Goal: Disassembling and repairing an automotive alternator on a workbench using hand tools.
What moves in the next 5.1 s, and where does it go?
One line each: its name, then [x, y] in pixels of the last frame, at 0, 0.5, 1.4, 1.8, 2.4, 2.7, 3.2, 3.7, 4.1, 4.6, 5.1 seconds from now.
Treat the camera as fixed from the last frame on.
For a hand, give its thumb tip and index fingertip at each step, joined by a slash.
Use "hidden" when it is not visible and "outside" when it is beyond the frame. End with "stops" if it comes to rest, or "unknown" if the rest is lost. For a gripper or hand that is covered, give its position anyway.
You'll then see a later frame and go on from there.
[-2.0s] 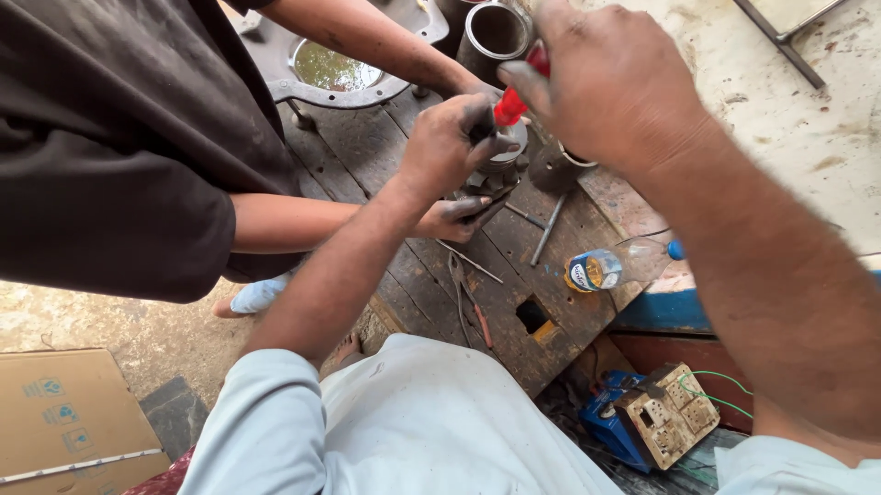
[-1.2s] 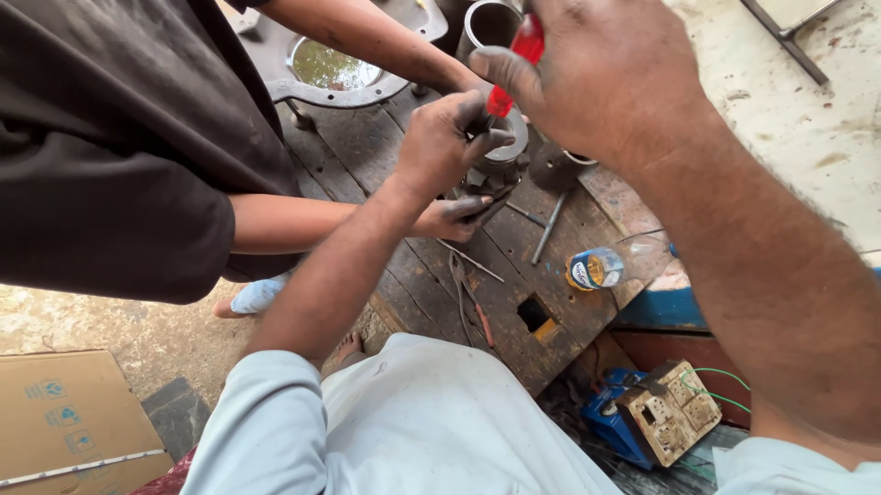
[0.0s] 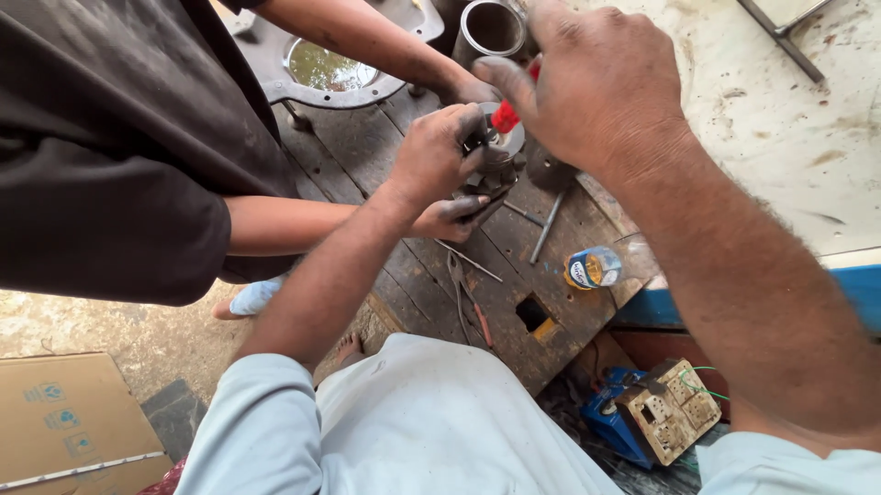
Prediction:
red-handled screwdriver: [504, 118] [510, 117] [549, 299] [511, 282] [496, 286] stops
metal alternator with pulley: [496, 154] [496, 154] [496, 154] [496, 154] [496, 154] [496, 154] [496, 154] [496, 154] [470, 167] [464, 166] [457, 164]
long thin through-bolt: hidden hidden hidden hidden [457, 162] [379, 120] hidden hidden hidden hidden hidden
left hand: [497, 151]/[493, 118] [477, 170]/[486, 140] [454, 190]/[467, 171] [460, 187]/[475, 168] [447, 136]/[448, 127] [357, 93]/[357, 96] [348, 96]/[342, 98] [415, 276]/[425, 264] [434, 325]/[448, 311] [466, 274]/[483, 281] [482, 282]/[499, 266]
right hand: [495, 83]/[529, 35] [525, 100]/[545, 68] [567, 338]/[573, 339] [505, 316]/[517, 315] [509, 311]/[518, 304] [512, 319]/[519, 315] [512, 326]/[517, 320] [516, 263]/[538, 234] [461, 179]/[506, 104] [471, 176]/[499, 112] [463, 196]/[482, 124]

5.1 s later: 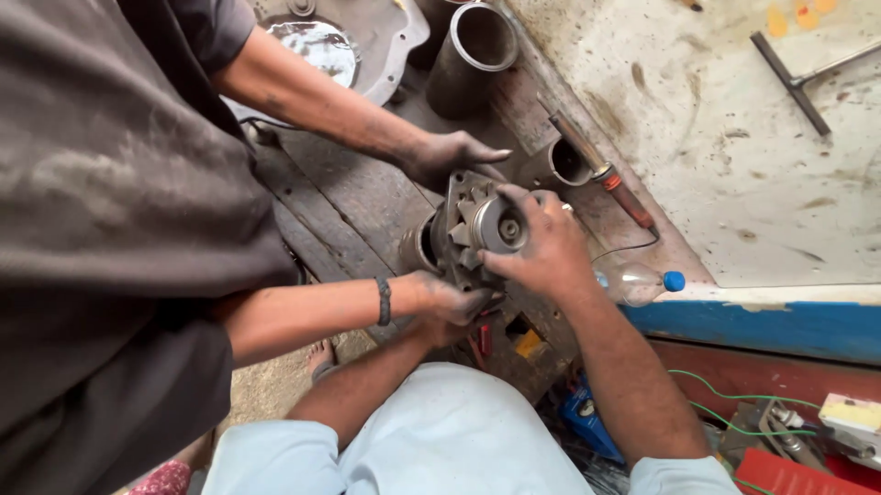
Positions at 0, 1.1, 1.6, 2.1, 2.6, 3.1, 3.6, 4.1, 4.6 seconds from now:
metal alternator with pulley: [480, 230] [473, 216] [455, 224] [474, 230] [477, 230] [528, 239] [575, 230] [571, 277] [587, 320]
pliers with worn red handle: [474, 349] [474, 349] [474, 349] [474, 349] [476, 332] [514, 292] hidden hidden hidden
left hand: [483, 312]/[497, 292] [455, 283]/[488, 286] [427, 318]/[436, 317] [508, 240]/[496, 160] [502, 232]/[503, 174] [552, 245]/[558, 180] [605, 258]/[620, 192] [569, 365]/[627, 391] [482, 283]/[531, 276]
right hand: [484, 258]/[504, 184] [474, 245]/[493, 173] [468, 244]/[492, 176] [451, 365]/[469, 314] [457, 342]/[457, 337] [483, 307]/[477, 301] [504, 288]/[475, 277] [617, 283]/[556, 251] [735, 446]/[780, 328]

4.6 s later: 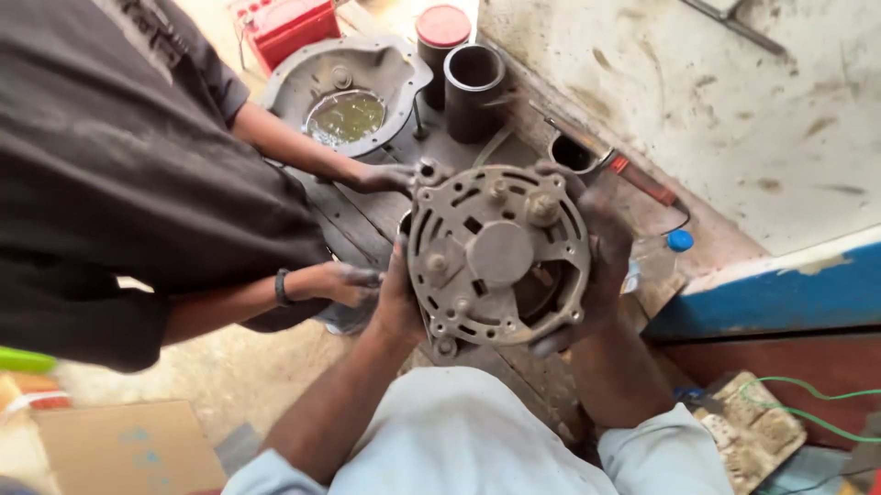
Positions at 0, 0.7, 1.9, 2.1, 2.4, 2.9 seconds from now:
metal alternator with pulley: [498, 257] [506, 278] [517, 307] [551, 263] [593, 267] [576, 270]
left hand: [401, 237]/[461, 232] [437, 251]/[465, 233] [420, 333]/[453, 209] [510, 365]/[461, 181] [454, 264]/[468, 217] [444, 317]/[513, 254]
right hand: [563, 322]/[585, 187] [575, 294]/[527, 262] [538, 385]/[531, 251] [566, 383]/[563, 258] [599, 392]/[590, 299] [632, 346]/[605, 267]

